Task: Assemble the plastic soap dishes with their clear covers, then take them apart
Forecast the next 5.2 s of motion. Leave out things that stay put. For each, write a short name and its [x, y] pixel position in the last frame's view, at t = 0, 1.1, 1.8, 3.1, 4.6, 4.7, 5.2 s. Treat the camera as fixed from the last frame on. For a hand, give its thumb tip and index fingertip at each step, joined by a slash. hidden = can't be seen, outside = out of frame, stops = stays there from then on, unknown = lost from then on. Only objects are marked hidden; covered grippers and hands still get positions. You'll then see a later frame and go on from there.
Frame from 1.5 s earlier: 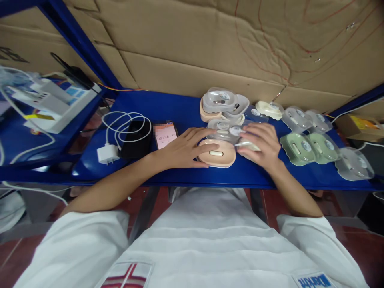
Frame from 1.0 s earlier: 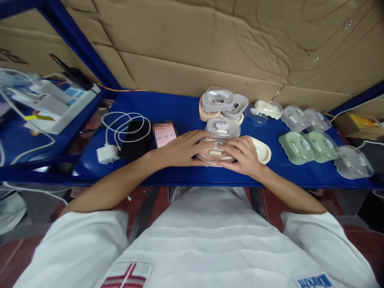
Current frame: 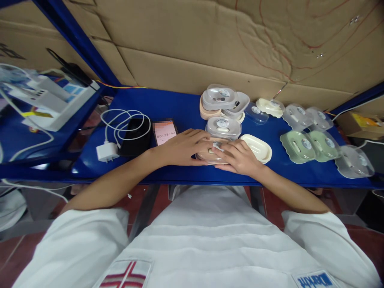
peach soap dish: [213, 152] [197, 133] [172, 102] [167, 103] stops
clear cover with sticker: [214, 149] [197, 125] [171, 98] [166, 98] stops
cream soap dish base: [256, 148] [258, 148] [252, 148] [226, 160] [220, 163] stops
gray slotted soap dish: [237, 104] [237, 104] [237, 104] [238, 104] [219, 152] stops
left hand: [207, 162]/[215, 145] [191, 142]/[196, 120] [173, 111]/[167, 95] [211, 165]/[214, 161] [210, 167]/[209, 160] [210, 165]/[208, 159] [209, 163]/[208, 157]
right hand: [216, 166]/[211, 150] [237, 143]/[231, 133] [248, 131]/[239, 128] [246, 113]/[237, 109] [248, 135]/[242, 124] [255, 122]/[256, 108] [253, 123]/[258, 111]

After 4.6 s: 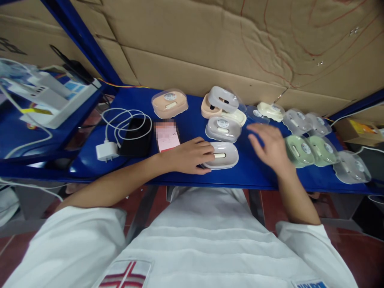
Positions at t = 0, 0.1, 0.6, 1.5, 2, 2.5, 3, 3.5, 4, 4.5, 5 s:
gray slotted soap dish: [220, 155] [219, 155] [219, 153] [217, 151] [216, 152] [215, 152] [215, 152] [215, 155] [189, 112] [178, 109] [184, 109]
clear cover with sticker: [258, 116] [258, 116] [260, 120] [261, 117] [217, 147] [215, 148] [215, 148] [214, 152] [188, 108] [178, 105] [184, 104]
left hand: [210, 169]/[209, 162] [210, 168]/[209, 161] [209, 165]/[209, 159] [205, 161]/[207, 154] [207, 162]/[209, 145] [208, 161]/[212, 148] [209, 161]/[212, 149] [207, 165]/[217, 148] [194, 126]/[184, 106] [182, 116]/[174, 100] [187, 120]/[181, 101]
right hand: [249, 139]/[244, 127] [256, 126]/[257, 112] [254, 126]/[259, 114] [264, 119]/[265, 111] [224, 159]/[225, 147] [218, 166]/[213, 146] [218, 165]/[214, 146] [221, 170]/[215, 148] [228, 157]/[223, 140] [226, 155]/[221, 142] [224, 153]/[219, 142]

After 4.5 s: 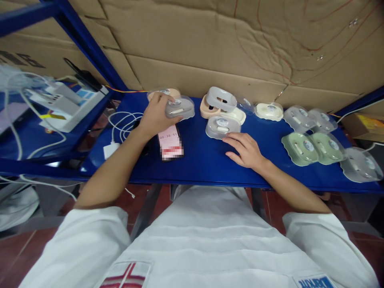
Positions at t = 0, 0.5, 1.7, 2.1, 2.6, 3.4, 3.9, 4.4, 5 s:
gray slotted soap dish: [178, 110] [183, 109] [186, 110] stops
clear cover with sticker: [177, 106] [183, 104] stops
gray slotted soap dish: [223, 129] [223, 129] [247, 129] [265, 127] [269, 129] stops
clear cover with sticker: [223, 123] [223, 123] [246, 124] [265, 122] [270, 124] stops
peach soap dish: [209, 108] [209, 108] [215, 110] [211, 123] [210, 128] [203, 122] [221, 134] [222, 139] [221, 144]
cream soap dish base: [235, 115] [235, 115] [235, 115] [235, 115] [236, 118] [228, 134] [223, 144] [222, 149] [222, 153]
left hand: [182, 116]/[175, 101] [187, 120]/[182, 102] [213, 129]/[219, 116] [210, 141]/[213, 132] [208, 141]/[209, 134] [200, 124]/[200, 125] [209, 135]/[209, 135] [212, 149]/[216, 147] [208, 154]/[209, 153]
right hand: [226, 153]/[220, 141] [223, 152]/[219, 141] [245, 135]/[247, 125] [241, 131]/[238, 118] [230, 133]/[228, 122] [227, 146]/[219, 143] [227, 147]/[224, 130] [224, 154]/[218, 143] [240, 119]/[239, 106]

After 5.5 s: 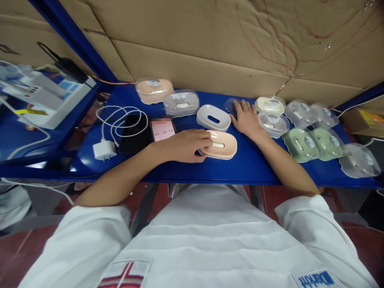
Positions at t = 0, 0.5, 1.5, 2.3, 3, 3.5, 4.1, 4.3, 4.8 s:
gray slotted soap dish: [273, 125] [273, 125] [273, 125] [273, 125] [273, 125] [273, 125] [270, 124] [244, 112] [227, 106]
clear cover with sticker: [273, 120] [273, 120] [273, 120] [273, 120] [273, 120] [273, 120] [271, 119] [245, 107] [227, 100]
gray slotted soap dish: [214, 118] [214, 118] [214, 118] [214, 118] [212, 119] [212, 121] [210, 130] [217, 136] [218, 141]
clear cover with sticker: [236, 106] [233, 109] [208, 143] [213, 142] [161, 71] [163, 77] [159, 78] stops
peach soap dish: [218, 145] [213, 146] [209, 148] [213, 147] [163, 77] [164, 83] [161, 84] stops
left hand: [204, 154]/[205, 153] [199, 156]/[202, 155] [203, 157]/[205, 146] [203, 160]/[216, 141] [172, 98]/[157, 73] [167, 95]/[158, 74] [207, 148]/[214, 143] [212, 155]/[222, 149] [211, 154]/[223, 152]
right hand: [229, 114]/[234, 101] [228, 118]/[233, 102] [208, 162]/[205, 138] [225, 145]/[212, 130] [222, 134]/[218, 126] [222, 135]/[219, 129] [243, 117]/[245, 109] [225, 112]/[223, 105] [259, 115]/[264, 102]

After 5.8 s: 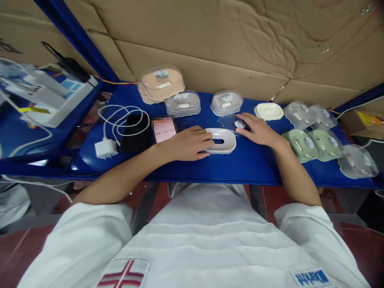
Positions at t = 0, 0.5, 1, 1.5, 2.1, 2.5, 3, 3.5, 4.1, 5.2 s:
gray slotted soap dish: [218, 142] [222, 135] [203, 96] [218, 135] [213, 138] stops
cream soap dish base: [269, 111] [268, 112] [232, 135] [220, 148] [213, 150] [215, 151] [215, 150] hidden hidden hidden
clear cover with sticker: [235, 124] [237, 124] [237, 124] [237, 124] [237, 124] [237, 123] [237, 123] [215, 135] stops
left hand: [209, 152]/[209, 148] [212, 143]/[213, 141] [197, 112]/[197, 106] [210, 141]/[211, 138] [203, 149]/[205, 146] [203, 149]/[204, 146] [200, 144]/[206, 135] stops
right hand: [237, 128]/[237, 114] [262, 115]/[259, 111] [219, 146]/[212, 143] [223, 147]/[217, 143] [216, 153]/[209, 146] [226, 139]/[221, 127] [238, 135]/[236, 116] [220, 152]/[215, 130] [219, 151]/[212, 129] [218, 151]/[213, 126]

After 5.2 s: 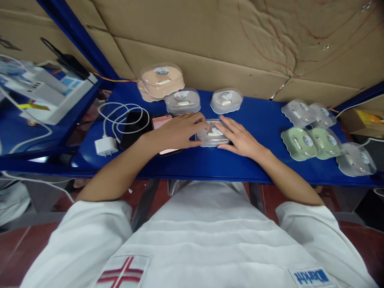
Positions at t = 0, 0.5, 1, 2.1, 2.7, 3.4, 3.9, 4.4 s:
gray slotted soap dish: [183, 103] [184, 103] [193, 111] [200, 111] [201, 113] [207, 110] [207, 105] [207, 105]
clear cover with sticker: [182, 98] [184, 98] [193, 104] [198, 101] [199, 97] stops
gray slotted soap dish: [227, 102] [226, 103] [232, 113] [234, 114] [233, 113] [246, 100] stops
clear cover with sticker: [227, 97] [227, 97] [232, 107] [237, 101] stops
gray slotted soap dish: [214, 135] [214, 135] [214, 135] [214, 135] [214, 135] [214, 137] [214, 143] [216, 141]
clear cover with sticker: [214, 130] [215, 131] [215, 131] [215, 131] [215, 131] [215, 133] [214, 132] [217, 121]
left hand: [202, 142]/[207, 130] [185, 107]/[188, 99] [190, 117]/[194, 108] [193, 124]/[200, 118] [195, 120]/[198, 116] [194, 117]/[202, 111] [211, 138]/[211, 134] [212, 146]/[216, 143]
right hand: [218, 149]/[213, 125] [233, 116]/[229, 99] [234, 119]/[231, 109] [231, 122]/[228, 115] [233, 119]/[229, 114] [221, 138]/[214, 125] [219, 137]/[212, 124] [218, 141]/[216, 135]

